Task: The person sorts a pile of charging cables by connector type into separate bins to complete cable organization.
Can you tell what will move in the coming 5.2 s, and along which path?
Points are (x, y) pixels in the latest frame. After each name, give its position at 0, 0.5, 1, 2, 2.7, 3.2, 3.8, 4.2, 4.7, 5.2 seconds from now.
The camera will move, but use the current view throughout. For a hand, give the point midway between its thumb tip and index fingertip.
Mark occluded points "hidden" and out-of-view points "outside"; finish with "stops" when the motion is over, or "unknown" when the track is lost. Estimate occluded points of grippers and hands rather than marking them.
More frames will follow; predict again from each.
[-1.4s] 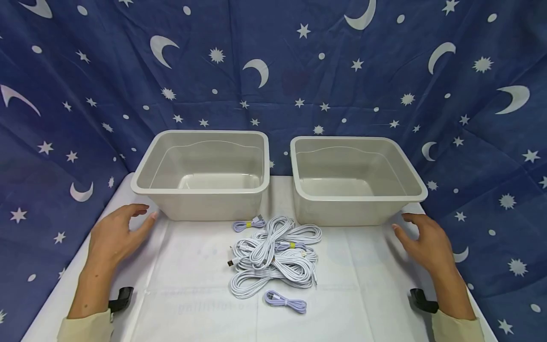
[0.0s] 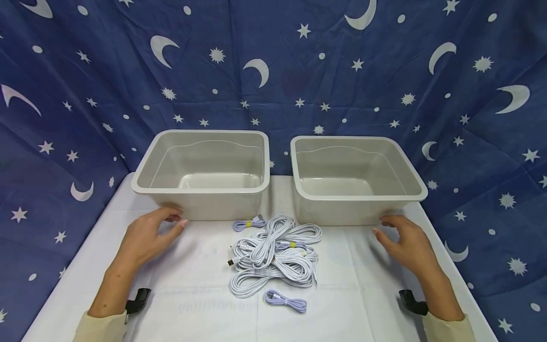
left hand: (183, 218) (194, 223) (205, 226) (218, 228) (231, 221) (218, 199) (204, 188) (203, 192) stops
right hand: (378, 226) (370, 228) (364, 229) (345, 230) (330, 229) (318, 234) (300, 238) (290, 240) (284, 245) (283, 243)

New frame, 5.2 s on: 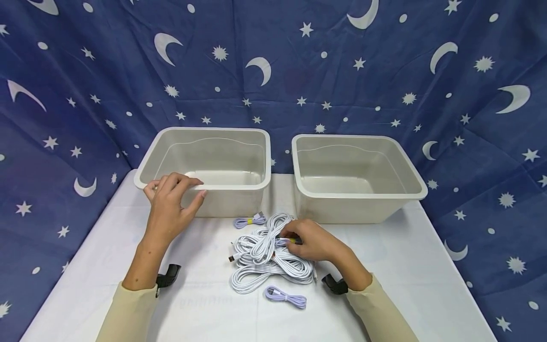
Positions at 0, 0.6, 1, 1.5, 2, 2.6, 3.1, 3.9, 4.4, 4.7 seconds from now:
coiled lavender cable with yellow band: (291, 240) (296, 237) (292, 230) (280, 216) (270, 194) (262, 173) (257, 165) (213, 177) stops
right hand: (284, 241) (290, 237) (285, 230) (277, 216) (269, 196) (261, 172) (257, 163) (260, 173) (264, 189) (262, 199)

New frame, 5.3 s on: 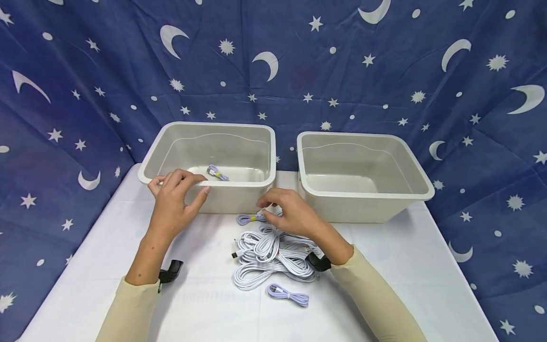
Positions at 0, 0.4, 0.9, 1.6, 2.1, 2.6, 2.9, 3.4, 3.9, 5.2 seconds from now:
coiled lavender cable with yellow band: (252, 218) (252, 218) (253, 218) (254, 219) (255, 221) (256, 221) (256, 222) (255, 226) (255, 223) (260, 203)
right hand: (261, 209) (259, 213) (260, 217) (259, 220) (261, 225) (262, 227) (262, 228) (261, 225) (261, 221) (271, 197)

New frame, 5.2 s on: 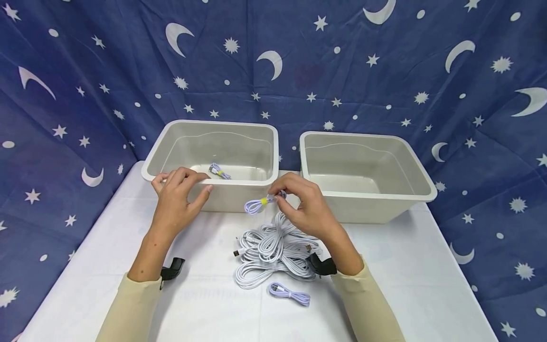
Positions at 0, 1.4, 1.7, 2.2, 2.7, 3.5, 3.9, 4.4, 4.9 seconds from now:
coiled lavender cable with yellow band: (263, 201) (261, 177) (259, 177) (257, 176) (245, 176) stops
right hand: (274, 196) (275, 180) (274, 182) (273, 179) (270, 184) (271, 217) (271, 239) (272, 265) (279, 296)

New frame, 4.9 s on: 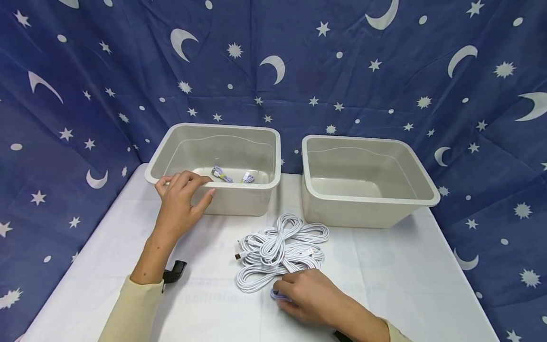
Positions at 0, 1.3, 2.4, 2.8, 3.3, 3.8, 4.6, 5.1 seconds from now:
plain coiled lavender cable: (284, 298) (281, 300) (271, 284) (270, 271) (269, 247) (272, 231) (272, 211) (271, 206)
right hand: (280, 299) (285, 299) (273, 284) (273, 269) (274, 247) (273, 232) (272, 212) (270, 204)

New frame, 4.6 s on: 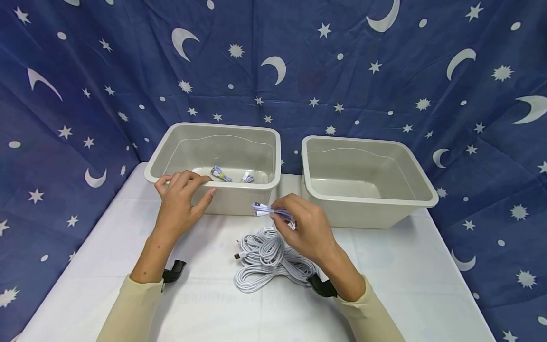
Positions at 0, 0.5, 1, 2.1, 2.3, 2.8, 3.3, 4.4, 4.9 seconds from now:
plain coiled lavender cable: (273, 211) (273, 205) (270, 197) (260, 189) (257, 188) (253, 187) (246, 185) (251, 180) (251, 174)
right hand: (272, 212) (271, 204) (267, 197) (258, 188) (255, 189) (251, 186) (244, 185) (250, 178) (252, 176)

